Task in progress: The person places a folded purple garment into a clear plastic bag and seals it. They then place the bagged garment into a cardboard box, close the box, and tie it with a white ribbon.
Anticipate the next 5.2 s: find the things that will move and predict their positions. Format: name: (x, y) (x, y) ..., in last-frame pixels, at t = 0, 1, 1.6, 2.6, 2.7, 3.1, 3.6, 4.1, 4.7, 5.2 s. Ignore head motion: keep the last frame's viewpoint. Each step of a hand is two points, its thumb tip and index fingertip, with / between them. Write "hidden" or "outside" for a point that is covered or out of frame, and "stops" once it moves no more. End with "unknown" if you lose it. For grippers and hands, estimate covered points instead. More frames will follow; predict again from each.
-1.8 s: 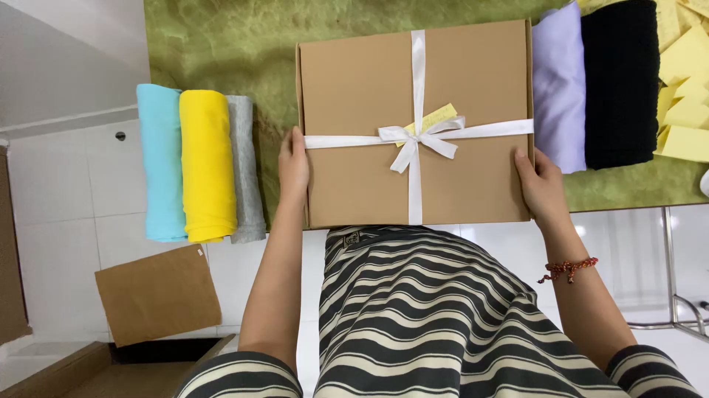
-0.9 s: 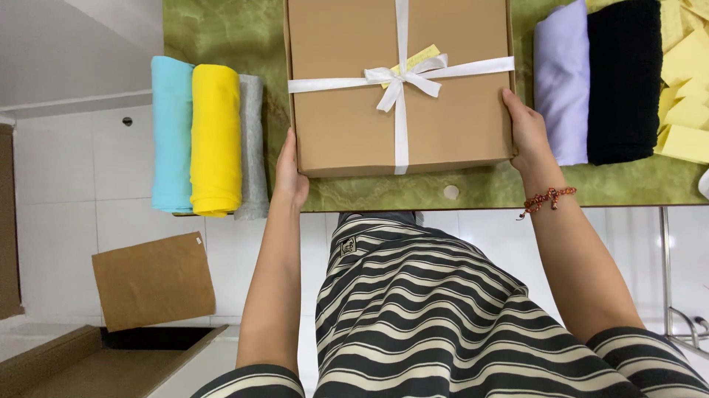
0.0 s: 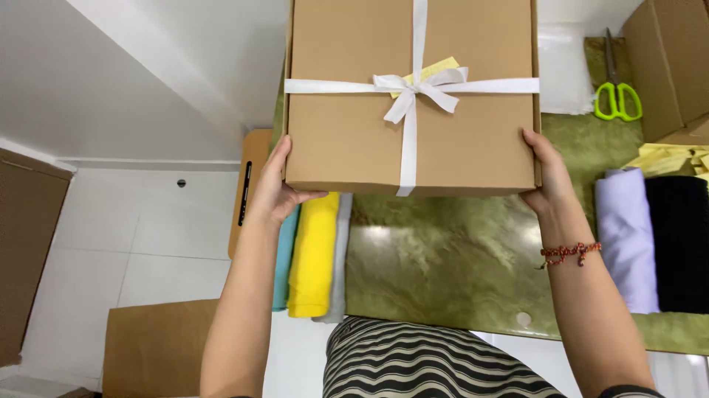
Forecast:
cardboard box with white ribbon: (411, 86) (312, 80) (314, 73) (308, 69) stops
clear plastic zip bag: hidden hidden hidden hidden hidden hidden hidden (505, 74) (493, 80) (479, 166)
left hand: (290, 133)/(287, 132) (222, 119)/(227, 128) (229, 117)/(231, 123) (435, 228)/(422, 204) (453, 242)/(436, 211) (470, 252)/(448, 220) (474, 208)/(457, 177) (473, 186)/(458, 156) (472, 192)/(456, 165) (424, 207)/(399, 194)
right hand: (526, 133)/(512, 134) (375, 113)/(388, 109) (376, 113)/(386, 114) (533, 222)/(555, 191) (532, 222)/(555, 191) (535, 220)/(557, 193) (537, 184)/(550, 166) (566, 115)/(574, 116) (547, 129)/(551, 130) (546, 200)/(541, 197)

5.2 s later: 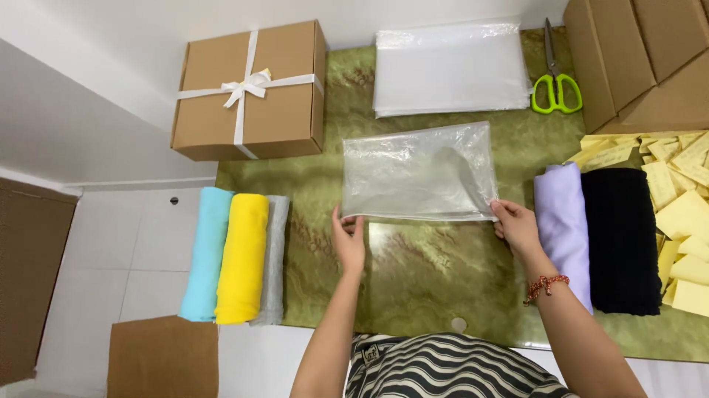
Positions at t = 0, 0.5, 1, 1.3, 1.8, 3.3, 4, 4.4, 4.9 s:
clear plastic zip bag: (419, 174) (422, 190) (415, 198) (410, 204) (396, 156) (401, 169) (402, 167) (404, 167) (409, 173)
left hand: (364, 219)/(339, 207) (353, 216)/(353, 224) (355, 229)/(362, 228) (345, 145)/(352, 131) (364, 130)/(349, 102) (487, 235)/(491, 226) (357, 247)/(353, 234) (387, 230)/(376, 231) (392, 207)/(383, 217)
right hand: (492, 204)/(489, 201) (511, 204)/(499, 212) (508, 206)/(501, 205) (507, 208)/(501, 210) (507, 210)/(501, 211) (503, 223)/(501, 223) (501, 221)/(501, 220) (452, 225)/(460, 215) (389, 189)/(393, 158)

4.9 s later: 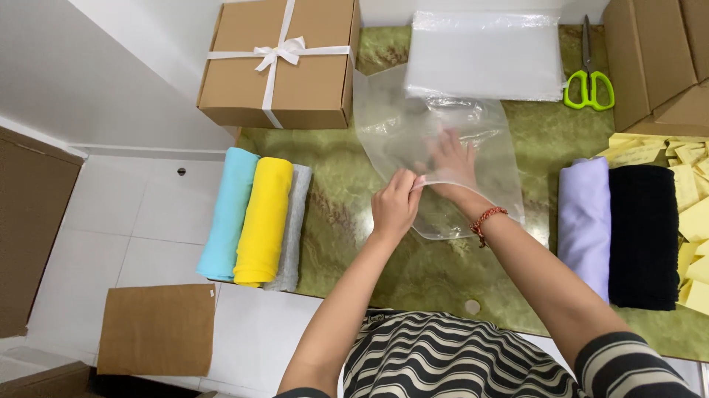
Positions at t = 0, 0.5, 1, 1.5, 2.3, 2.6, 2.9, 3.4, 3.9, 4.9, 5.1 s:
clear plastic zip bag: (441, 149) (452, 116) (456, 120) (467, 150) (465, 156) (461, 161) (471, 165) (463, 162) (470, 166) (473, 151) (468, 153)
rolled purple garment: (584, 229) (584, 229) (584, 229) (584, 229) (556, 226) (541, 229) (550, 240) (589, 238) (515, 255) (476, 190) (473, 175)
left hand: (424, 180)/(412, 190) (440, 185)/(425, 191) (453, 200)/(436, 202) (439, 203)/(423, 201) (430, 213)/(417, 208) (438, 224)/(426, 214) (450, 240)/(444, 227) (452, 226)/(475, 209) (450, 228)/(481, 205) (410, 239)/(399, 209) (417, 242)/(414, 212)
right hand: (416, 166)/(423, 135) (411, 116)/(438, 65) (412, 143)/(432, 83) (440, 227)/(445, 203) (537, 232)/(573, 223) (529, 244)/(562, 230) (536, 251)/(568, 241) (558, 259)/(600, 254) (514, 270)/(531, 246) (460, 199)/(463, 201) (457, 182)/(464, 189)

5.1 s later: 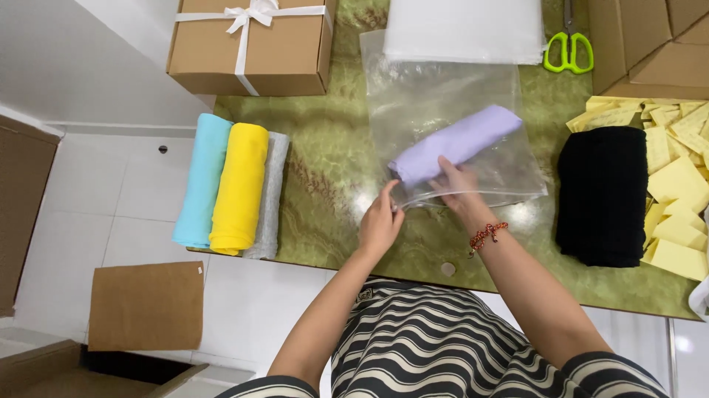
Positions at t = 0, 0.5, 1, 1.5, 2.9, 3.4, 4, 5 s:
clear plastic zip bag: (449, 119) (435, 128) (444, 135) (436, 133) (448, 175) (447, 172) (419, 158) (415, 159)
rolled purple garment: (455, 145) (443, 146) (450, 154) (438, 144) (445, 162) (442, 157) (409, 110) (402, 94)
left hand: (398, 212)/(395, 181) (392, 195)/(371, 184) (403, 206)/(399, 210) (394, 216)/(389, 218) (399, 232)/(395, 226) (406, 216)/(394, 206) (393, 217)/(389, 203) (373, 208)/(367, 194)
right hand: (439, 152)/(448, 161) (470, 175)/(479, 168) (448, 210)/(461, 169) (416, 194)/(413, 169) (462, 206)/(490, 173) (424, 192)/(424, 167) (393, 140)/(389, 118) (407, 129)/(410, 105)

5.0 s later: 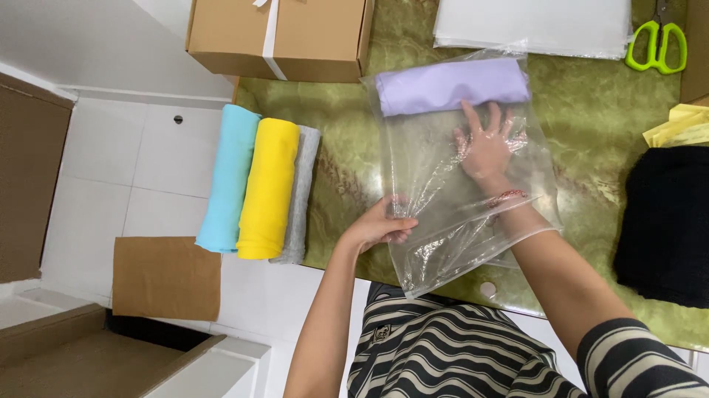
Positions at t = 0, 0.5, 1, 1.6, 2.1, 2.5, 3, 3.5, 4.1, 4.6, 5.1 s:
clear plastic zip bag: (465, 168) (470, 169) (466, 185) (462, 181) (475, 186) (462, 170) (461, 165) (460, 169) (457, 174) (462, 178) (453, 179)
left hand: (415, 223)/(405, 202) (411, 219)/(397, 203) (393, 207)/(383, 196) (383, 201)/(380, 196) (429, 151)/(414, 123) (433, 144)/(418, 113) (435, 148)/(421, 123) (420, 162)/(405, 135) (426, 208)/(414, 180) (469, 249)/(469, 222) (522, 276)/(525, 272)
right hand: (457, 132)/(464, 104) (465, 140)/(485, 122) (483, 243)/(506, 206) (565, 284)/(558, 309) (494, 139)/(501, 108) (482, 137)/(488, 106) (438, 151)/(439, 130) (502, 153)/(518, 128) (517, 226)/(530, 199) (474, 256)/(477, 227) (549, 267)/(560, 268)

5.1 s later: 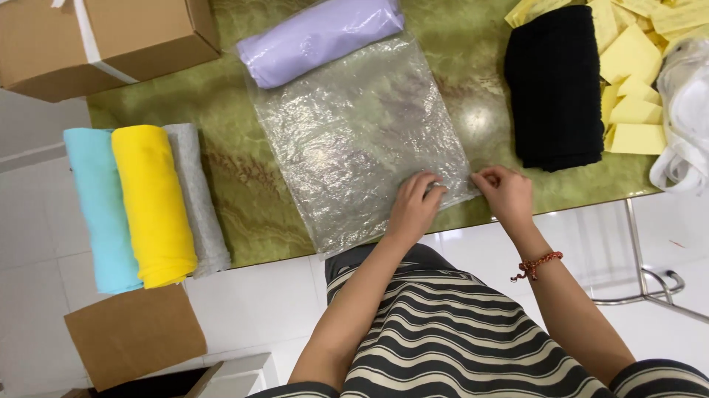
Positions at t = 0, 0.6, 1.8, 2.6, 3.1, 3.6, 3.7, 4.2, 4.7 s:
clear plastic zip bag: (352, 127) (352, 124) (352, 127) (349, 116) (311, 10) (329, 72) (337, 89) (356, 116) (360, 115)
rolled purple garment: (320, 39) (320, 39) (320, 39) (320, 39) (289, 5) (247, 45) (257, 106) (257, 106) (294, 78)
left hand: (442, 195)/(444, 190) (470, 198)/(471, 192) (295, 216)/(297, 208) (265, 138)/(264, 142) (186, 12)/(189, 26) (246, 136)/(249, 158) (268, 162)/(270, 173) (278, 184)/(274, 189) (273, 128)/(266, 124)
right hand: (467, 177)/(478, 175) (474, 192)/(480, 195) (453, 120)/(461, 119) (429, 79)/(430, 80) outside (441, 77)/(437, 83) (437, 112)/(442, 111) (448, 146)/(454, 140) (435, 65)/(440, 61)

